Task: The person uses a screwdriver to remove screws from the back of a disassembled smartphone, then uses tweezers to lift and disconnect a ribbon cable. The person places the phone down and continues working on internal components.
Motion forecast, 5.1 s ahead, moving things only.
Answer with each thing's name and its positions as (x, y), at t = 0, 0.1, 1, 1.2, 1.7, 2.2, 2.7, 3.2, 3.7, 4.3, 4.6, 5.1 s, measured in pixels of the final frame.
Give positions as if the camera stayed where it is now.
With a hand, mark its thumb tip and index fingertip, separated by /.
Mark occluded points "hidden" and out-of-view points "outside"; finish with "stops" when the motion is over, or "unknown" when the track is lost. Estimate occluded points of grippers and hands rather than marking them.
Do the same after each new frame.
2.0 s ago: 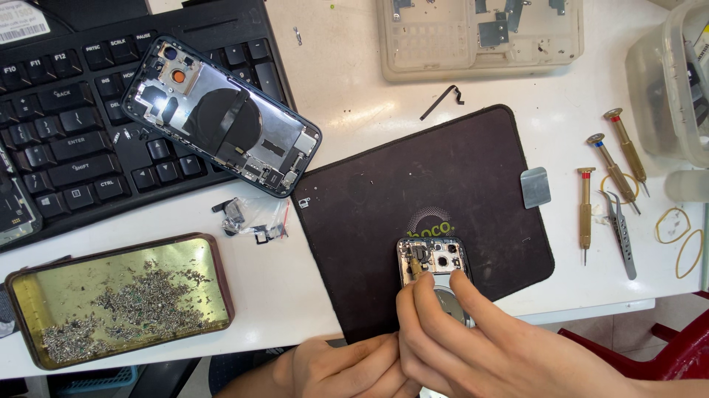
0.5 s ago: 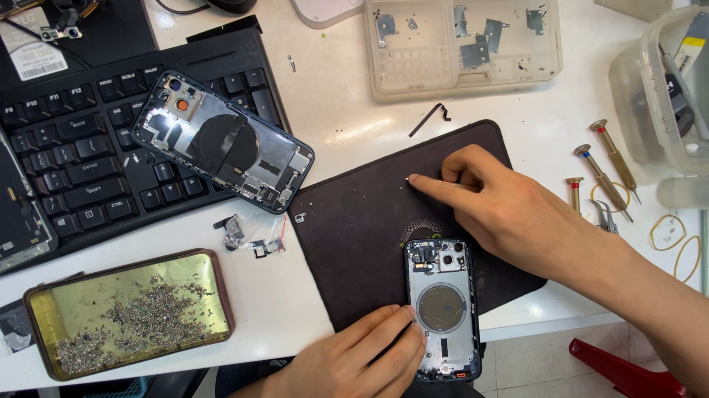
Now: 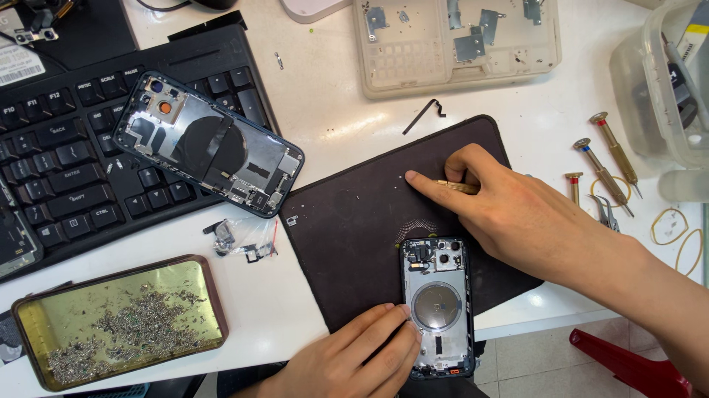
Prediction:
opened smartphone housing with silver charging ring: (438, 307) (441, 305) (444, 299) (447, 301) (443, 303) (462, 317) (455, 313) stops
brass screwdriver with dark band: (460, 188) (481, 192) (624, 218) (625, 222) (637, 220) (533, 303) (478, 280) (472, 282) (472, 287) (450, 265) stops
left hand: (407, 370)/(411, 346) (403, 363)/(412, 339) (428, 376)/(433, 322) (433, 391)/(431, 329) (419, 364)/(425, 333) (434, 347)/(439, 343) (433, 358)/(436, 343) (431, 360)/(432, 343) (429, 357)/(433, 341) (421, 358)/(427, 342) (414, 357)/(429, 340) (414, 357)/(428, 341)
right hand: (463, 208)/(410, 178) (491, 203)/(446, 171) (611, 214)/(626, 197) (613, 216)/(625, 201) (636, 253)/(645, 234) (514, 310)/(534, 301) (484, 325)/(478, 306) (479, 334)/(466, 306) (479, 341)/(458, 307) (468, 348)/(443, 304) (474, 344)/(452, 301) (476, 356)/(453, 309)

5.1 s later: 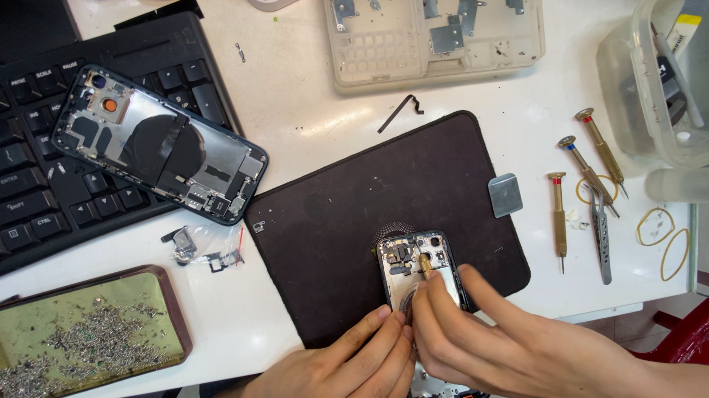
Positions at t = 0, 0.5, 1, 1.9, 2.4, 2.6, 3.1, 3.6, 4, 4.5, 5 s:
opened smartphone housing with silver charging ring: (427, 314) (427, 318) (425, 318) (426, 316) (423, 314) (422, 314) (419, 308) (416, 304) stops
brass screwdriver with dark band: (427, 269) (428, 269) (429, 276) (428, 265) (435, 287) (496, 280) (479, 171) (483, 177) (501, 178) (473, 174) (487, 174)
left hand: (390, 362)/(403, 344) (393, 368)/(403, 345) (393, 370)/(401, 344) (395, 365)/(402, 342) (391, 361)/(400, 342) (387, 364)/(396, 343) (382, 368)/(393, 343) (385, 363)/(389, 338) (393, 371)/(391, 337) stops
right hand: (453, 358)/(429, 310) (446, 356)/(415, 307) (438, 339)/(410, 308) (447, 338)/(417, 309) (467, 348)/(430, 332) (514, 321)/(505, 305) (478, 200)/(440, 150) (490, 198)/(447, 151) (507, 204)/(455, 146) (485, 194)/(439, 155) (502, 201)/(448, 154)

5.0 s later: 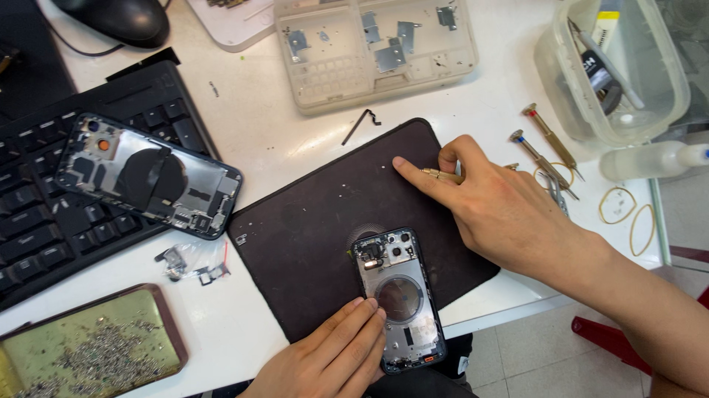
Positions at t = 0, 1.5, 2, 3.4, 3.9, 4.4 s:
opened smartphone housing with silver charging ring: (399, 300) (395, 304) (399, 319) (391, 313) stops
brass screwdriver with dark band: (445, 176) (493, 201) stops
slim brass screwdriver with red band: (512, 167) (575, 263) (454, 247) (335, 256) (328, 271) (335, 251)
left hand: (381, 373)/(377, 333) (383, 358)/(382, 324) (384, 391)/(380, 347) (364, 385)/(372, 350) stops
right hand: (458, 196)/(402, 162) (565, 254)/(587, 248) (446, 261)/(468, 219) (370, 281)/(348, 243) (361, 294)/(325, 267) (370, 271)/(347, 226)

